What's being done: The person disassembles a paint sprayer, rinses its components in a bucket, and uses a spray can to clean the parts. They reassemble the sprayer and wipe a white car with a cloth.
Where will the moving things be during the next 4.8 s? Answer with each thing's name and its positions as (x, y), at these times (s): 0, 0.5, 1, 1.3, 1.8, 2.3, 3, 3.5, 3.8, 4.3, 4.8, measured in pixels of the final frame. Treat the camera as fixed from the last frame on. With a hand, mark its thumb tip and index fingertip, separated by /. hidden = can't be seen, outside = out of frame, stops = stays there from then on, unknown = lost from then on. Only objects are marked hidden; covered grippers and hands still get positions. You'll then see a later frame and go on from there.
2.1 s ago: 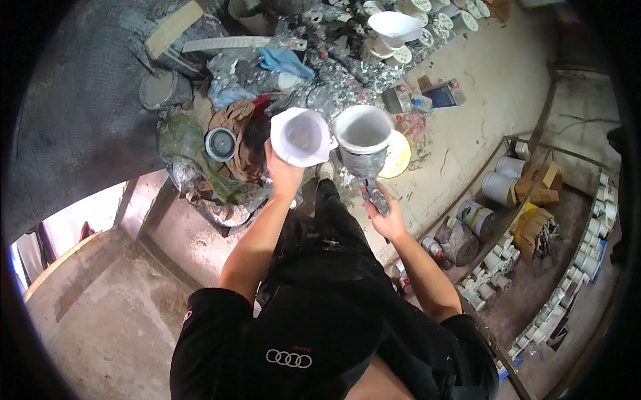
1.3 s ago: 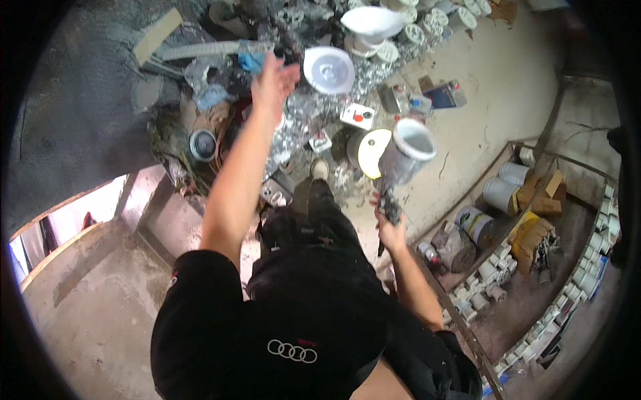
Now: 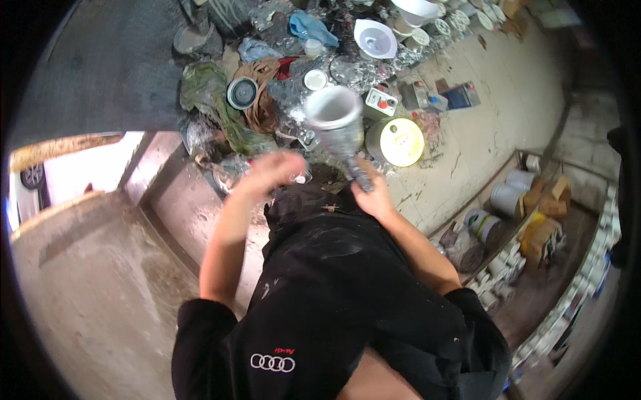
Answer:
paint spray gun with cup: (344, 140) (306, 203) (336, 215) (348, 209) (351, 215) (342, 220) (343, 218) (341, 220) (339, 219) (355, 198) (351, 186)
white drum with yellow lid: (395, 141) (395, 141) (396, 143) (399, 152) (382, 186) (370, 194) (377, 191) (380, 189) (381, 186) (394, 161) (407, 149)
left hand: (296, 161)/(300, 163) (346, 213)/(334, 203) (363, 227)/(352, 222) (362, 224)/(349, 218) (356, 235)/(341, 228) (350, 236)/(336, 234) (351, 235)/(337, 232) (350, 235)/(337, 233) (349, 236)/(334, 234) (365, 216)/(352, 208) (364, 201)/(349, 184)
right hand: (355, 183)/(357, 159) (376, 177)/(372, 166) (413, 137)/(409, 140) (416, 150)/(414, 156) (381, 188)/(380, 197) (354, 210)/(354, 216) (352, 218)/(352, 217) (351, 223)/(353, 218) (352, 215)/(352, 216) (400, 153)/(401, 159) (419, 147)/(419, 148)

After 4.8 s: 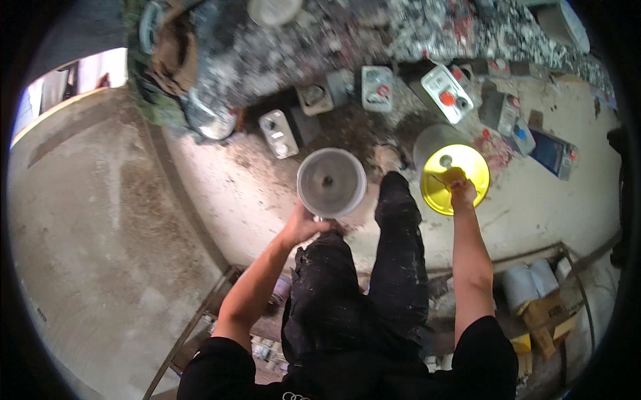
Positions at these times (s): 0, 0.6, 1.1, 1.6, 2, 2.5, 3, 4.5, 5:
paint spray gun with cup: (327, 195) (191, 150) (127, 99) (38, 136) hidden (27, 133) hidden (126, 103) (154, 76)
round dark spray cup lid: (152, 27) (152, 27) (56, 80) hidden hidden hidden hidden (108, 90) (145, 54)
left hand: (330, 225)/(326, 189) (208, 202)/(202, 165) (130, 148)/(124, 127) (85, 156)/(94, 144) (69, 176)/(87, 146) (76, 148)/(89, 128) (82, 136)/(93, 110) (147, 122)/(150, 123) (166, 114)/(168, 117)
right hand: (464, 177)/(464, 179) (182, 57)/(168, 7) unknown

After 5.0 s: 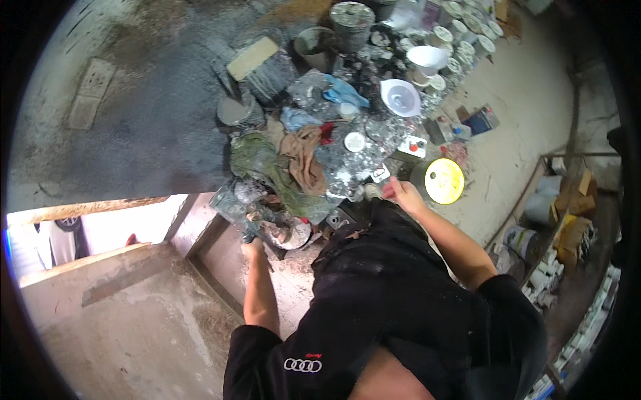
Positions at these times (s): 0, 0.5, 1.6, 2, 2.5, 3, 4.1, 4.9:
paint spray gun with cup: (236, 212) (210, 148) (197, 122) (255, 149) (281, 195) (273, 200) (267, 226) (261, 222)
round dark spray cup lid: (221, 196) (180, 135) (168, 104) (254, 111) (263, 177) (267, 188) (300, 154) (271, 179)
left hand: (259, 237)/(259, 240) (239, 165)/(234, 162) (230, 140)/(226, 143) (257, 187)/(251, 177) (288, 220)/(288, 214) (305, 193)/(261, 168) (284, 235)/(245, 217) (313, 251)/(263, 224)
right hand: (391, 177)/(385, 192) (404, 180)/(397, 194) (368, 156)/(366, 161) (243, 146)/(253, 83) (269, 202)/(233, 179) (267, 213)/(235, 176) (290, 145)/(289, 152) (271, 236)/(248, 189)

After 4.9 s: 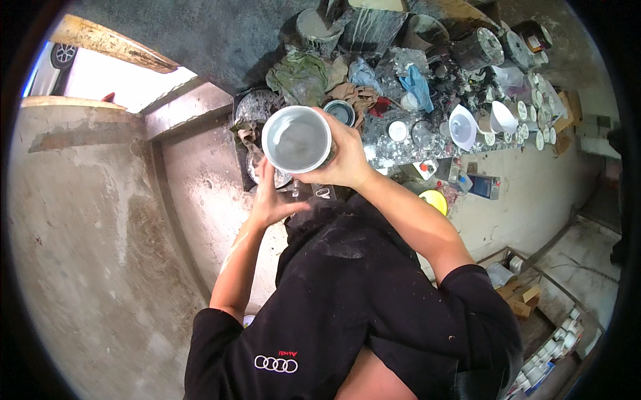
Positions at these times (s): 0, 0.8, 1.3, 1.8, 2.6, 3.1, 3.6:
paint spray gun with cup: (296, 148) (250, 57) (258, 31) outside (217, 199) (341, 244) (342, 241)
white drum with yellow lid: (429, 201) (429, 201) (429, 201) (429, 201) (421, 208) (407, 219) (376, 235)
left hand: (310, 205)/(277, 150) (233, 103)/(224, 96) (217, 56)/(207, 43) outside (239, 221)/(231, 218) (331, 265)/(329, 254) (329, 261)/(329, 252)
right hand: (296, 170)/(307, 107) (322, 132)/(341, 99) (369, 167)/(381, 147) (394, 249)/(394, 252) (420, 205)/(415, 206) (412, 219)/(411, 226) (365, 237)/(363, 246)

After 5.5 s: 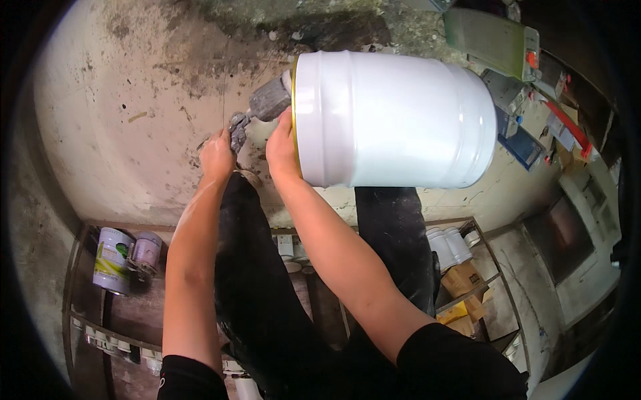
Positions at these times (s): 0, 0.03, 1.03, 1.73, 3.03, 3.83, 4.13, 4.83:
paint spray gun with cup: (260, 107) (260, 106) (411, 83) hidden hidden hidden hidden hidden
white drum with yellow lid: (395, 120) (397, 120) (460, 124) (500, 123) stops
left hand: (227, 149)/(227, 125) (226, 149)/(226, 125) (357, 108)/(381, 54) unknown
right hand: (286, 110)/(281, 117) (289, 108)/(281, 118) (467, 138)/(469, 145) unknown

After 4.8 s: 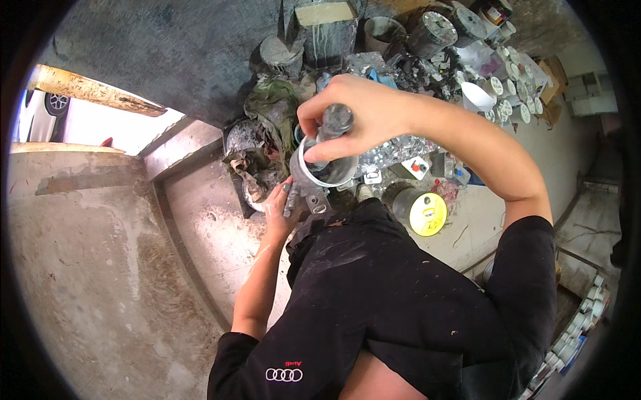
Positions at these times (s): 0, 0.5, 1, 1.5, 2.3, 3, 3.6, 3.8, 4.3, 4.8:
paint spray gun with cup: (312, 175) (301, 175) (289, 173) (279, 155) (292, 169) (283, 163) (275, 175) (267, 170) (261, 160) (255, 147)
paint-crusted gray brush: (329, 138) (308, 132) (290, 127) (295, 89) (309, 97) (336, 69) (386, 61) (382, 58) (373, 62) (365, 63)
left hand: (295, 200)/(290, 179) (294, 195)/(293, 190) (289, 195)/(287, 185) (272, 194)/(265, 172) (284, 203)/(281, 203) (290, 191)/(282, 179) (274, 194)/(264, 185) (261, 202)/(250, 191) (239, 199)/(235, 190) (222, 183)/(216, 173)
right hand: (315, 155)/(319, 138) (298, 145)/(302, 140) (280, 137)/(284, 135) (281, 80)/(292, 84) (296, 90)/(303, 91) (356, 40)/(348, 49) (414, 66)/(404, 73) (412, 63)/(400, 70) (403, 67)/(396, 72) (392, 61)/(383, 67)

